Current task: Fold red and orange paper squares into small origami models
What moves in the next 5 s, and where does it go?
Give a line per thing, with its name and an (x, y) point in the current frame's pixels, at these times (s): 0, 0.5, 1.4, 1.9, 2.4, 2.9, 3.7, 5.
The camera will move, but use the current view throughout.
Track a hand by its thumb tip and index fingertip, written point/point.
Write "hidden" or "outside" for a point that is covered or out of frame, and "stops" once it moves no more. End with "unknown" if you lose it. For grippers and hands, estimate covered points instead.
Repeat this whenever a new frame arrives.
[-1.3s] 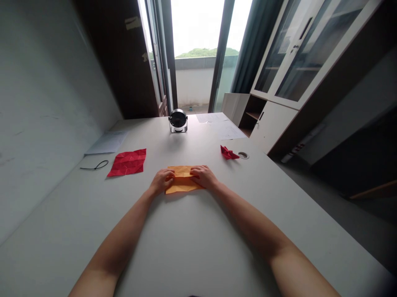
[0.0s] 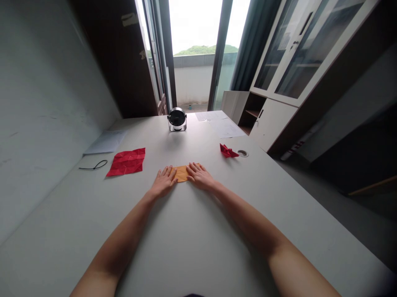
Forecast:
orange origami paper: (182, 174) (181, 174) (183, 173) (184, 172) (184, 173) (183, 173) (186, 177) (178, 181)
right hand: (188, 177)/(187, 167) (186, 179)/(184, 169) (189, 176)/(186, 169) (189, 175)/(186, 170) (190, 174)/(188, 166) (189, 176)/(188, 165) (194, 168)/(190, 164) (186, 177)/(186, 180)

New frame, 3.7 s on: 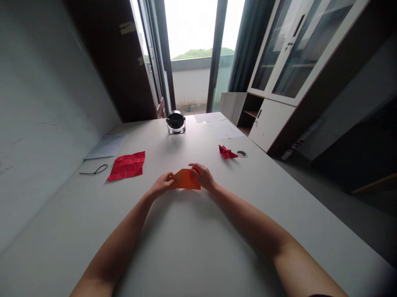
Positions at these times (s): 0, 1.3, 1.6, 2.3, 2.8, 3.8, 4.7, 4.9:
orange origami paper: (186, 180) (178, 184) (179, 190) (176, 182) (177, 178) (184, 186) (182, 191) (183, 193)
left hand: (176, 181)/(176, 180) (177, 176)/(178, 180) (179, 179)/(180, 183) (171, 172)/(170, 177) (170, 171)/(169, 174) (177, 176)/(178, 179) (180, 180)/(180, 180) (181, 181)/(182, 182)
right hand: (193, 170)/(189, 166) (186, 180)/(185, 182) (184, 182)/(185, 185) (191, 169)/(194, 176) (187, 175)/(183, 175) (189, 179)/(182, 177) (185, 180)/(185, 181) (185, 181)/(184, 183)

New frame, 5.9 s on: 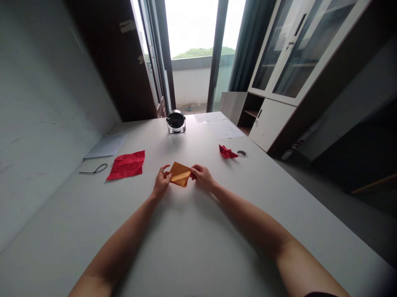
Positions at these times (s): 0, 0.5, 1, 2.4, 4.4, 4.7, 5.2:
orange origami paper: (180, 175) (179, 176) (182, 179) (180, 186) (179, 175) (184, 173) (183, 175)
left hand: (173, 174)/(170, 166) (172, 174)/(173, 171) (177, 176)/(178, 176) (173, 173)/(173, 181) unknown
right hand: (191, 169)/(191, 171) (188, 174)/(186, 172) (187, 175)/(187, 176) (185, 176)/(189, 181) (185, 179)/(184, 176) (189, 173)/(186, 173) (186, 176)/(187, 176)

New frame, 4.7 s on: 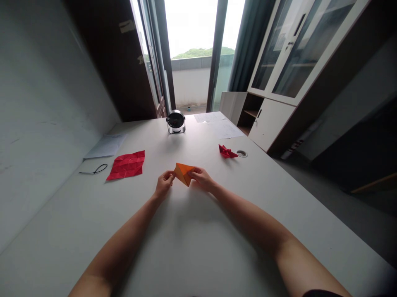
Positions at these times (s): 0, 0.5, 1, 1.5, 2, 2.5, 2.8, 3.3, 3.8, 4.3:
orange origami paper: (184, 173) (183, 175) (184, 176) (181, 185) (177, 181) (181, 176) (181, 176) (184, 177) stops
left hand: (176, 174)/(176, 174) (178, 178)/(180, 168) (182, 178)/(183, 176) (181, 178)/(181, 180) (174, 173)/(175, 177) (175, 173)/(176, 176) (175, 173)/(176, 176) (177, 175)/(179, 178) (179, 176)/(182, 181) (181, 178)/(184, 184)
right hand: (189, 173)/(186, 173) (186, 176)/(187, 176) (187, 174)/(188, 176) (185, 178)/(187, 182) (186, 175)/(191, 181) (189, 171)/(188, 175) (186, 176)/(186, 175) (189, 177)/(187, 176) (186, 180)/(184, 181) unknown

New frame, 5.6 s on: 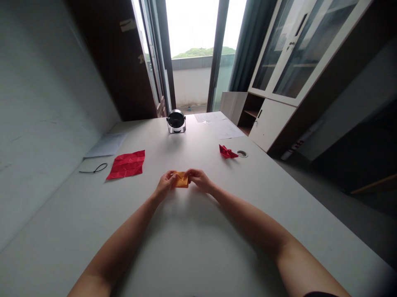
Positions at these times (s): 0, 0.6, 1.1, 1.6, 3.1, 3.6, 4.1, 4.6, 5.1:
left hand: (177, 175)/(179, 175) (177, 174)/(176, 172) (180, 177)/(178, 177) (179, 177)/(178, 173) (177, 175)/(178, 178) (179, 177)/(180, 181) (180, 178)/(181, 184) (183, 180)/(182, 182) (179, 176)/(179, 179)

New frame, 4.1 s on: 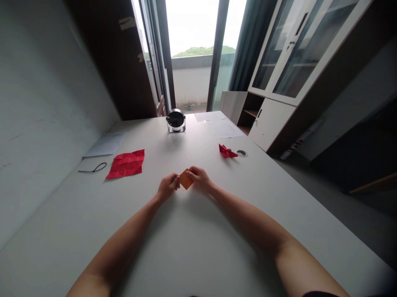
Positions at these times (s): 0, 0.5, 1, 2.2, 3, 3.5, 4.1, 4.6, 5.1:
orange origami paper: (186, 179) (186, 174) (183, 172) (179, 169) (183, 171) (181, 172) (181, 178) (180, 182) (178, 178)
left hand: (180, 178)/(181, 183) (182, 179)/(181, 181) (179, 175)/(179, 178) (179, 176)/(178, 178) (180, 176)/(179, 172) (179, 176)/(177, 176) (180, 177)/(182, 178) (181, 179)/(182, 179) (177, 176)/(178, 178)
right hand: (187, 173)/(190, 176) (187, 175)/(185, 173) (185, 176)/(186, 178) (188, 173)/(187, 172) (189, 171)/(190, 170) (187, 173)/(188, 174) (186, 175)/(184, 175) (183, 179)/(183, 181) (185, 175)/(186, 178)

